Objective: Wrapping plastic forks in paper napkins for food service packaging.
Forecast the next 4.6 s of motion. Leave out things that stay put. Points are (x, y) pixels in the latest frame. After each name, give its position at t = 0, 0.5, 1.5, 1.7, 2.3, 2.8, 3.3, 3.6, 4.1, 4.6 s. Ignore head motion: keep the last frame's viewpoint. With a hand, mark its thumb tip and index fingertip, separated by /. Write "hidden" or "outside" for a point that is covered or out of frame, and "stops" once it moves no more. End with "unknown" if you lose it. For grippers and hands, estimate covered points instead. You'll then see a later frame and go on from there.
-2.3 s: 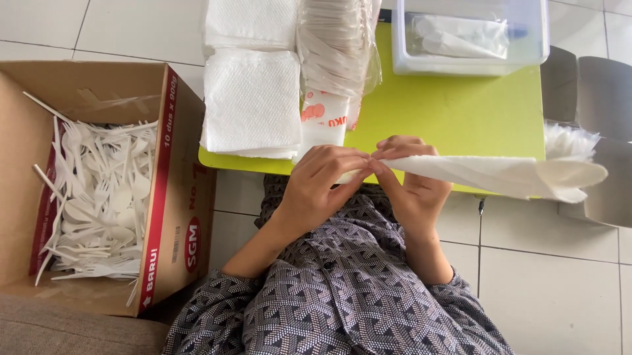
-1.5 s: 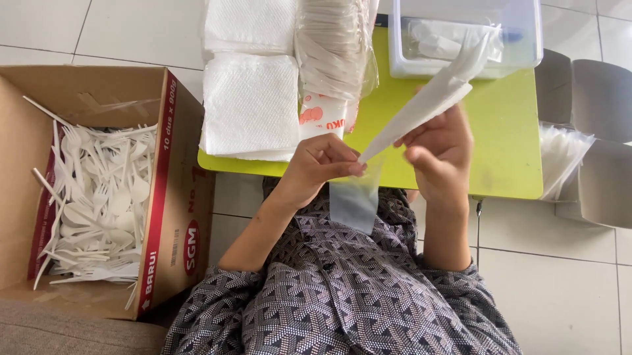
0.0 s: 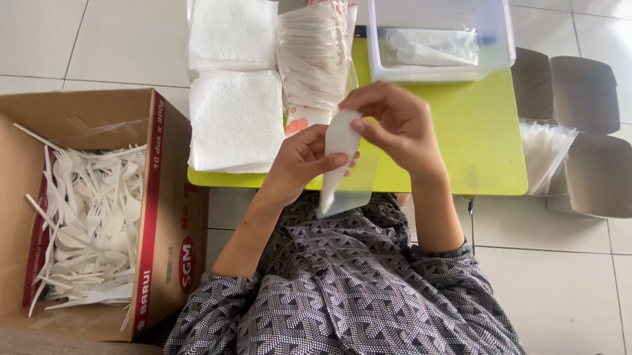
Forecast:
napkin-wrapped plastic cutlery: (339, 153) (349, 136) (429, 42) (426, 43) (440, 41) stops
clear plastic sleeve: (351, 179) (365, 139) (430, 41) (427, 42) (442, 38) stops
white paper napkin: (235, 119) (235, 119) (235, 119) (235, 119) (235, 119) (235, 119) (235, 119) (235, 119) (235, 119) (256, 112)
left hand: (348, 159)/(349, 135) (340, 116)/(342, 97) (394, 19)/(394, 15) (390, 26)/(397, 21) (431, 34)/(425, 16) (292, 89)/(288, 65) (259, 135)/(240, 96) (248, 128)/(242, 99) (231, 118)/(239, 94) (211, 100)/(220, 73)
right hand: (349, 126)/(348, 105) (380, 161)/(378, 154) (476, 18)/(470, 8) (465, 29)/(471, 19) (463, 33)/(468, 27) (375, 18)/outside (261, 129)/(249, 109) (257, 149)/(252, 109) (247, 149)/(238, 90) (290, 89)/(276, 85)

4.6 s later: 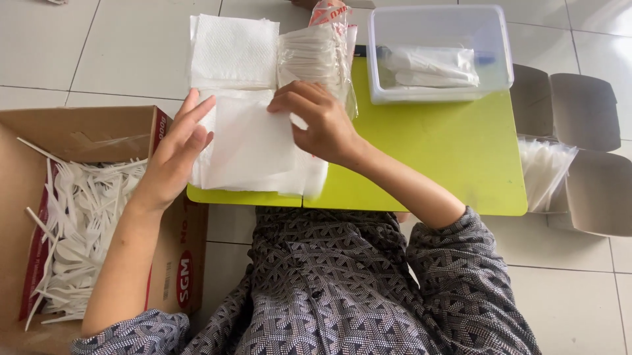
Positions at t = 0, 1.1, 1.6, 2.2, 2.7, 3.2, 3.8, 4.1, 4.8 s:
white paper napkin: (252, 136) (424, 144) (433, 137) (384, 145) (385, 150) (393, 149) stops
left hand: (205, 130)/(216, 99) (422, 113)/(440, 109) (417, 148)/(432, 144) (390, 198)/(395, 170) (371, 195)/(384, 187) (105, 165)/(114, 164) (53, 268)/(71, 255) (68, 259)/(85, 258) (104, 272)/(101, 253)
right hand: (286, 114)/(272, 111) (484, 166)/(458, 160) (471, 138)/(473, 131) (403, 178)/(400, 176) (387, 185)/(396, 176) (204, 198)/(196, 186) (82, 220)/(65, 221) (100, 205)/(92, 211) (58, 219)/(65, 216)

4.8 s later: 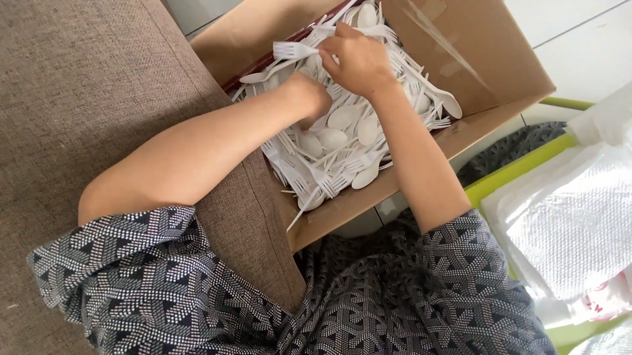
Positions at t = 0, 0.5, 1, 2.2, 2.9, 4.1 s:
white plastic fork: (314, 51) (318, 55) (333, 11) outside outside outside
left hand: (304, 135)/(310, 111) (316, 121)/(312, 114) (333, 78)/(331, 78) outside outside outside
right hand: (324, 53)/(327, 53) (319, 57)/(324, 49) (337, 27)/(332, 3) outside outside outside

